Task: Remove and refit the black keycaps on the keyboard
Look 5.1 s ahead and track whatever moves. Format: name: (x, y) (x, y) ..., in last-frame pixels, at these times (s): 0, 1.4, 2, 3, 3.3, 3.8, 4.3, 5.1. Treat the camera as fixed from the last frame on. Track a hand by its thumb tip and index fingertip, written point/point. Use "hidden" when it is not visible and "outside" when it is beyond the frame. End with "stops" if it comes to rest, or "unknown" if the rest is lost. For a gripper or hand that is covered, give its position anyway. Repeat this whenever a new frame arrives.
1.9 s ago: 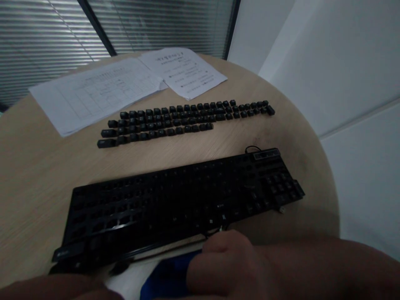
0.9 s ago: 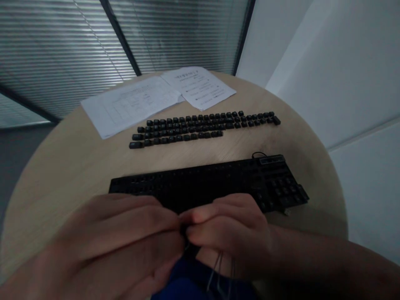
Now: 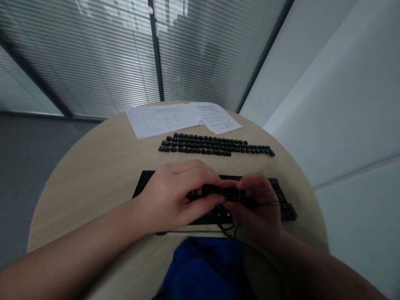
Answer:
wire keycap puller: (258, 203) (260, 196) (254, 187) hidden hidden hidden (304, 167) (297, 185)
wide black keycap: (231, 194) (234, 187) (232, 183) (247, 157) (240, 153) (237, 151) stops
metal stabilizer wire: (232, 198) (235, 192) (232, 187) hidden hidden hidden hidden hidden
left hand: (220, 197)/(226, 190) (218, 191)/(225, 186) (203, 167)/(207, 167) (186, 171)/(185, 175) (185, 175)/(183, 179) (187, 175)/(185, 179) (190, 178)/(190, 177) (194, 184)/(202, 173)
right hand: (223, 204)/(240, 192) (226, 197)/(242, 186) (223, 190)/(235, 182) (245, 161)/(244, 157) (239, 156)/(238, 153) (237, 153)/(235, 149) (317, 145)/(286, 156) (305, 170)/(289, 179)

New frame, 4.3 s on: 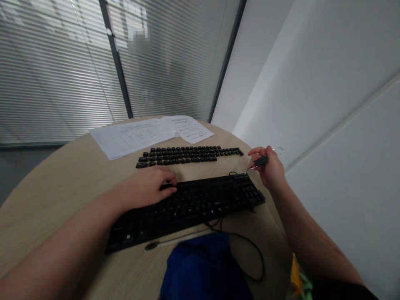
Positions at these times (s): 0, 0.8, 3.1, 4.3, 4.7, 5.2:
wire keycap puller: (261, 161) (261, 176) (254, 179) (254, 182) (260, 180) (218, 162)
left hand: (174, 189)/(174, 189) (178, 195)/(184, 183) (178, 193)/(184, 182) (177, 192)/(183, 180) (177, 192)/(183, 182) (183, 176)/(185, 172)
right hand: (265, 144)/(249, 155) (262, 163)/(255, 172) (250, 170)/(252, 178) (249, 171)/(252, 180) (260, 167)/(260, 176) (207, 155)/(215, 161)

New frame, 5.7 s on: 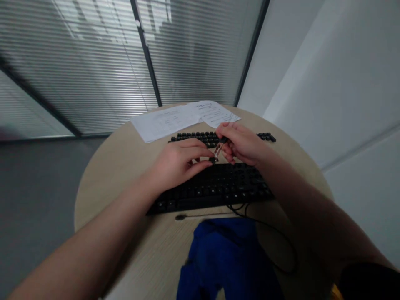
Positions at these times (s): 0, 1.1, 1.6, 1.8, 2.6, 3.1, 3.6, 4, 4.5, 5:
wire keycap puller: (224, 140) (232, 140) (242, 136) hidden hidden hidden hidden hidden hidden (252, 158)
small black keycap: (212, 159) (211, 154) (226, 146) (254, 132) (246, 141) (245, 141) (245, 139) (244, 139) stops
left hand: (211, 162)/(213, 159) (209, 156)/(210, 154) (211, 161)/(214, 150) (205, 155)/(209, 151) (205, 158)/(208, 158) (206, 158)/(208, 161) (206, 158)/(209, 162) (204, 159)/(206, 163) (205, 159)/(208, 164) (219, 165)/(221, 165)
right hand: (212, 131)/(219, 137) (214, 149)/(208, 150) (229, 151)/(226, 147) (251, 134)/(250, 132) (246, 144)/(243, 142) (246, 144)/(242, 142) (245, 140)/(241, 139) (239, 145)/(235, 142) (239, 145)/(237, 143) (226, 168)/(227, 159)

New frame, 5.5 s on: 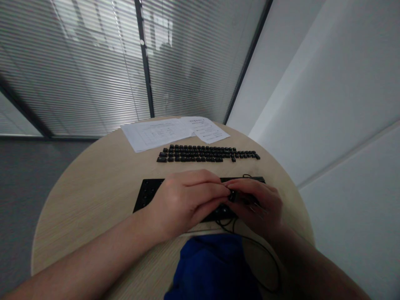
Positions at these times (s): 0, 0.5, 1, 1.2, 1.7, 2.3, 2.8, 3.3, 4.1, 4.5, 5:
wire keycap puller: (248, 201) (247, 203) (244, 205) (242, 209) (244, 207) (241, 211) (244, 213) (244, 220) (247, 207) (241, 193) (250, 212)
wide black keycap: (233, 196) (231, 198) (230, 201) (230, 205) (231, 200) (228, 205) (228, 203) (230, 208) (231, 198) (228, 187) (231, 197)
left hand: (223, 197)/(230, 196) (224, 202)/(225, 198) (225, 203)/(231, 200) (222, 203)/(228, 204) (222, 198)/(226, 199) (220, 203)/(221, 209) (217, 202)/(221, 204) (220, 198)/(225, 203) (217, 197)/(225, 200) (215, 189)/(220, 192) (218, 202)/(226, 200)
right hand: (226, 199)/(226, 191) (225, 202)/(225, 195) (226, 204)/(224, 198) (223, 209)/(222, 202) (225, 205)/(224, 199) (223, 209)/(223, 204) (225, 210)/(227, 204) (229, 211)/(230, 207) (225, 203)/(233, 197) (222, 194)/(225, 187) (235, 204)/(232, 201)

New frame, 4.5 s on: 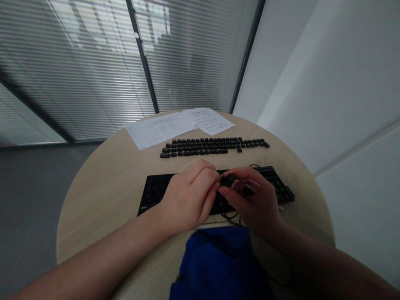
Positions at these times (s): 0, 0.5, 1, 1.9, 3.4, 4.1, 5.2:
wire keycap puller: (242, 186) (252, 207) (260, 219) (257, 220) (262, 201) (251, 187) (244, 190)
wide black keycap: (227, 181) (231, 191) (238, 193) (233, 191) (230, 185) (226, 179) (225, 185)
left hand: (213, 184)/(219, 186) (216, 197)/(225, 195) (229, 191)/(222, 201) (226, 205)/(227, 209) (223, 199)/(227, 199) (211, 187)/(217, 186) (220, 185)/(215, 193)
right hand: (222, 188)/(225, 180) (236, 198)/(232, 196) (240, 201)/(235, 207) (237, 200)/(230, 202) (237, 191)/(227, 191) (224, 188)/(226, 172) (224, 190)/(219, 182)

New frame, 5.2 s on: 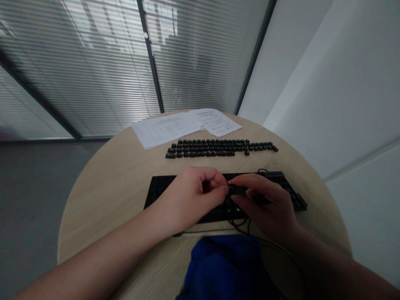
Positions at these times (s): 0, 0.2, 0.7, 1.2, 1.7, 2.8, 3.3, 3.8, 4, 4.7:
wire keycap puller: (258, 197) (255, 197) (255, 194) (254, 187) hidden (260, 172) (265, 172) (262, 186) stops
wide black keycap: (236, 191) (236, 190) (238, 187) (241, 180) (242, 160) hidden (237, 171) stops
metal stabilizer wire: hidden hidden (229, 183) (221, 178) (214, 179) (232, 180) (245, 180) (247, 187) (248, 189) (247, 191)
left hand: (232, 191)/(225, 198) (229, 188)/(224, 197) (230, 186)/(224, 194) (224, 173)/(217, 182) (220, 171)/(212, 177) (234, 181)/(223, 186) (230, 186)/(227, 185) (245, 186)/(247, 186) (245, 188)/(249, 191) (244, 189)/(246, 197)
right hand: (234, 196)/(229, 187) (235, 195)/(226, 186) (237, 190)/(232, 184) (239, 187)/(233, 176) (243, 164)/(237, 162) (237, 182)/(233, 180) (250, 179)/(248, 177) (253, 189)/(255, 191) stops

